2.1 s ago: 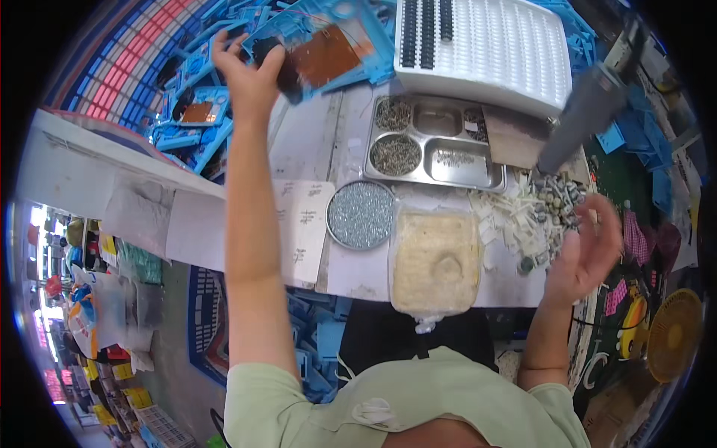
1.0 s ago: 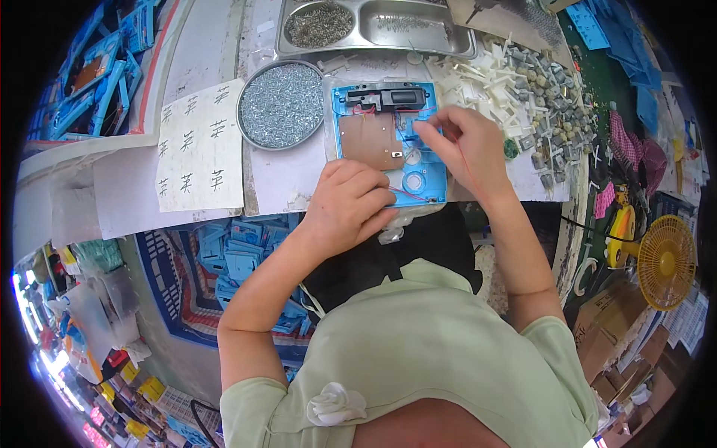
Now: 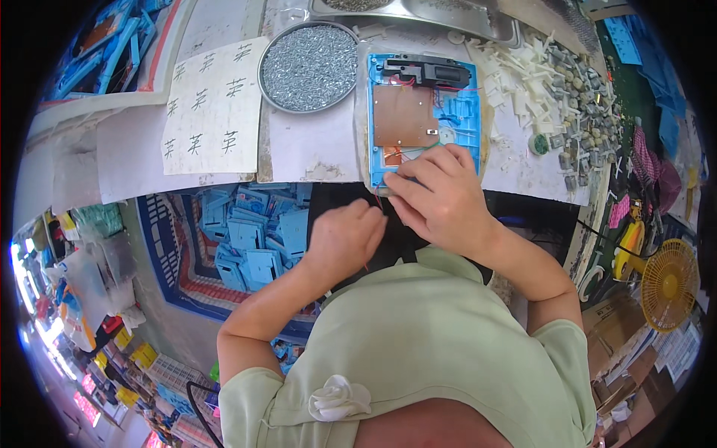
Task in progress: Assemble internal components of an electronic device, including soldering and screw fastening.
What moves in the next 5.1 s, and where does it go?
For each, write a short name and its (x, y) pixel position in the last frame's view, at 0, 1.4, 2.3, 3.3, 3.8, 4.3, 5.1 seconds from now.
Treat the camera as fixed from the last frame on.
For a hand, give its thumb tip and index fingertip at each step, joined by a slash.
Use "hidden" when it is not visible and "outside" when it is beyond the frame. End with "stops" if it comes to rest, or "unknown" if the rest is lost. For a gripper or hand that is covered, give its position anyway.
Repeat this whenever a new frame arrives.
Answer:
blue plastic device casing with circuit board: (423, 121) (417, 135) (420, 128) (412, 126) (413, 126) (423, 120) (423, 120)
white plastic slider with stem: hidden hidden hidden hidden hidden (560, 143) (492, 191)
left hand: (380, 222)/(372, 225) (377, 203)/(373, 191) (373, 201)/(384, 184) (369, 202)/(378, 183) (362, 207)/(375, 184) (435, 9)/(429, 3) (424, 199)/(444, 193)

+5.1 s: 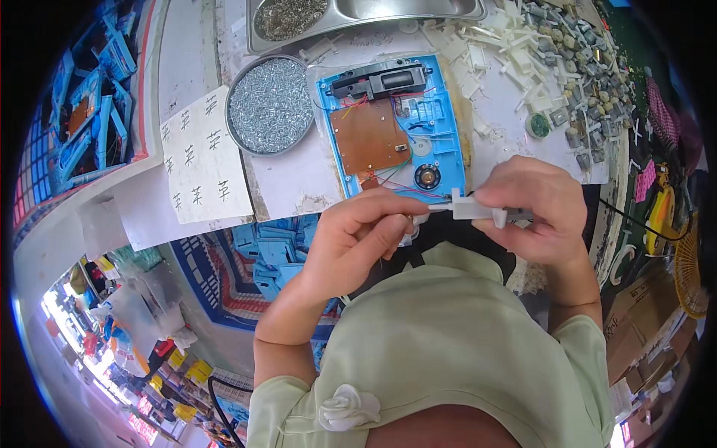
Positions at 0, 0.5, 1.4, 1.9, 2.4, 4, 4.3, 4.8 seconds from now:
white plastic slider with stem: (470, 208) (500, 199) (439, 148) stops
left hand: (402, 224)/(425, 212) (432, 148)/(435, 136) (392, 134)/(391, 127) (396, 134)/(393, 129) (397, 131)/(392, 126) (399, 168)/(395, 155) (384, 165)/(380, 157) (349, 169)/(343, 161)
right hand: (476, 219)/(475, 199) (499, 216)/(496, 187) (471, 160)/(454, 140) (459, 156)/(449, 131) (454, 153)/(442, 138) (459, 173)/(449, 159) (537, 114)/(536, 103) (549, 51)/(545, 30)

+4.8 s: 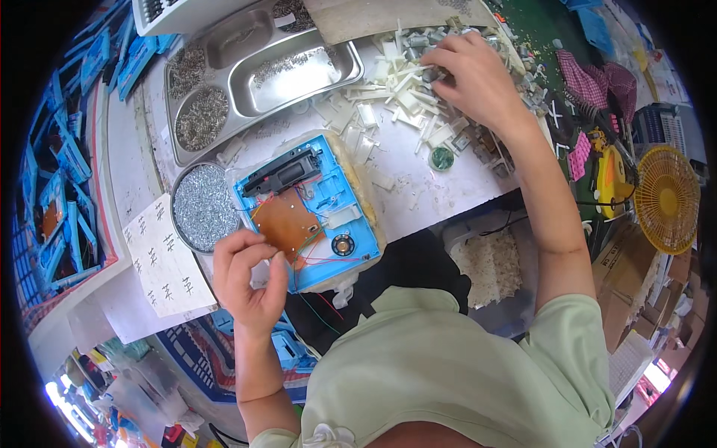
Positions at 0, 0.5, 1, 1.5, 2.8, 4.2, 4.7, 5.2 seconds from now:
gray plastic button with stem: hidden hidden (435, 136) (490, 130) (463, 155) (383, 248) (375, 273) (385, 234)
left hand: (279, 253)/(270, 249) (383, 133)/(367, 116) (432, 174)/(406, 135) (432, 107)/(426, 78) outside (367, 266)/(358, 254) (359, 282)/(348, 275) (312, 243)/(304, 228)
right hand: (444, 77)/(435, 57) (423, 120)/(424, 92) (441, 142)/(417, 114) (483, 149)/(475, 105) (469, 171)/(458, 141) (386, 266)/(366, 225) (382, 280)/(364, 273) (404, 235)/(392, 218)

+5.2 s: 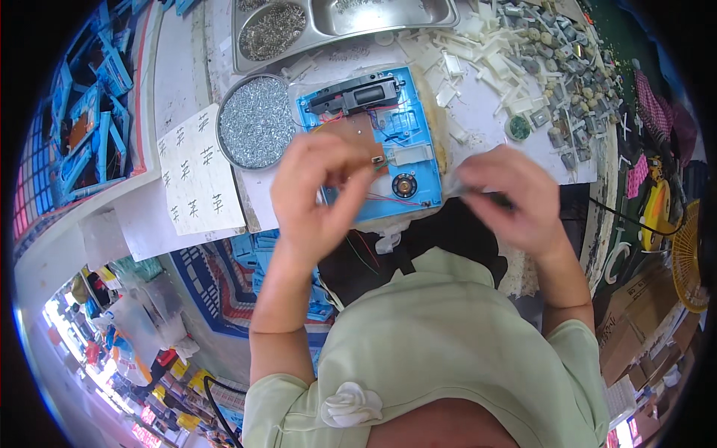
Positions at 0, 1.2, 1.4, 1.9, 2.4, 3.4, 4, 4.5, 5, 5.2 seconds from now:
gray plastic button with stem: (454, 185) (409, 119) (410, 119) (404, 123) (404, 123) (404, 123) (404, 123) (404, 123) hidden hidden
left hand: (373, 177)/(371, 156) (317, 133)/(310, 128) (329, 165)/(317, 159) (365, 191)/(358, 179) (359, 185)/(355, 173) (364, 180)/(371, 167) (361, 181)/(369, 168) (376, 175)/(373, 168) stops
right hand: (470, 192)/(467, 169) (423, 123)/(417, 107) (432, 121)/(422, 103) (418, 174)/(405, 161) (413, 172)/(401, 161) (414, 164)/(410, 156) (412, 164)/(408, 157) (407, 166)/(404, 157) (402, 165)/(399, 155) (406, 163)/(405, 158)

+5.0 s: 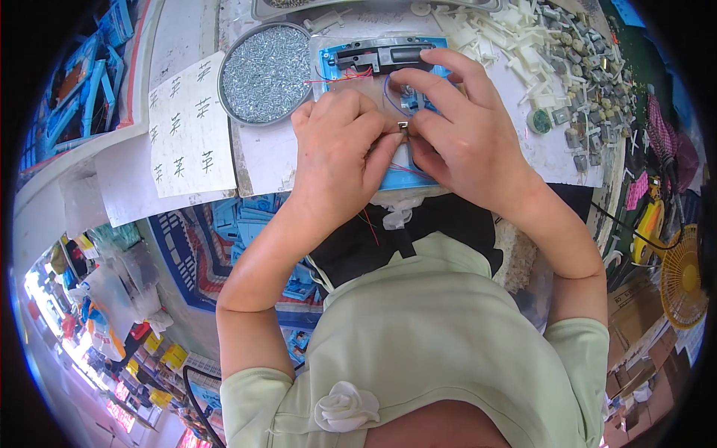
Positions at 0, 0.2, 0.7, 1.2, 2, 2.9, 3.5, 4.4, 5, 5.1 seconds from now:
left hand: (392, 142)/(389, 134) (394, 143)/(391, 134) (375, 153)/(377, 138) (382, 149)/(385, 134) (397, 179)/(398, 168) (383, 150)/(406, 135) (416, 232)/(432, 219) (317, 194)/(327, 185) (370, 221)/(365, 220) (367, 236)/(360, 229)
right hand: (423, 138)/(424, 126) (427, 136)/(430, 129) (423, 141)/(425, 132) (416, 147)/(416, 134) (431, 157)/(423, 140) (423, 150)/(416, 135) (424, 149)/(420, 135) (363, 201)/(344, 185) (367, 198)/(363, 185) (368, 191)/(367, 179)

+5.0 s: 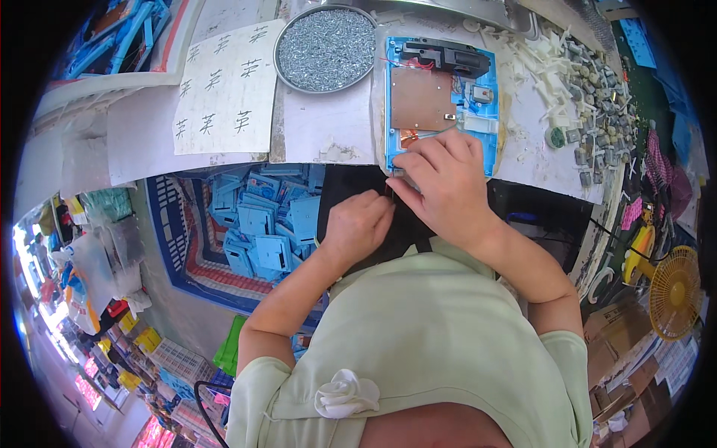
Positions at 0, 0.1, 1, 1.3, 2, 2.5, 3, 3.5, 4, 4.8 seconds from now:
left hand: (391, 211)/(386, 209) (387, 225)/(380, 217) (403, 154)/(414, 131) (434, 115)/(449, 100) (378, 98)/(376, 75) (415, 94)/(419, 69) (447, 82)/(451, 74) (462, 88)/(475, 80) (467, 96)/(474, 88) (459, 96)/(469, 89)
right hand: (401, 182)/(403, 167) (401, 176)/(405, 163) (497, 129)/(500, 113) (490, 113)/(491, 95) (425, 94)/(424, 92) (475, 100)/(481, 89) (474, 96)/(486, 89) (454, 133)/(465, 133) (529, 155)/(533, 141) (664, 215)/(661, 208)

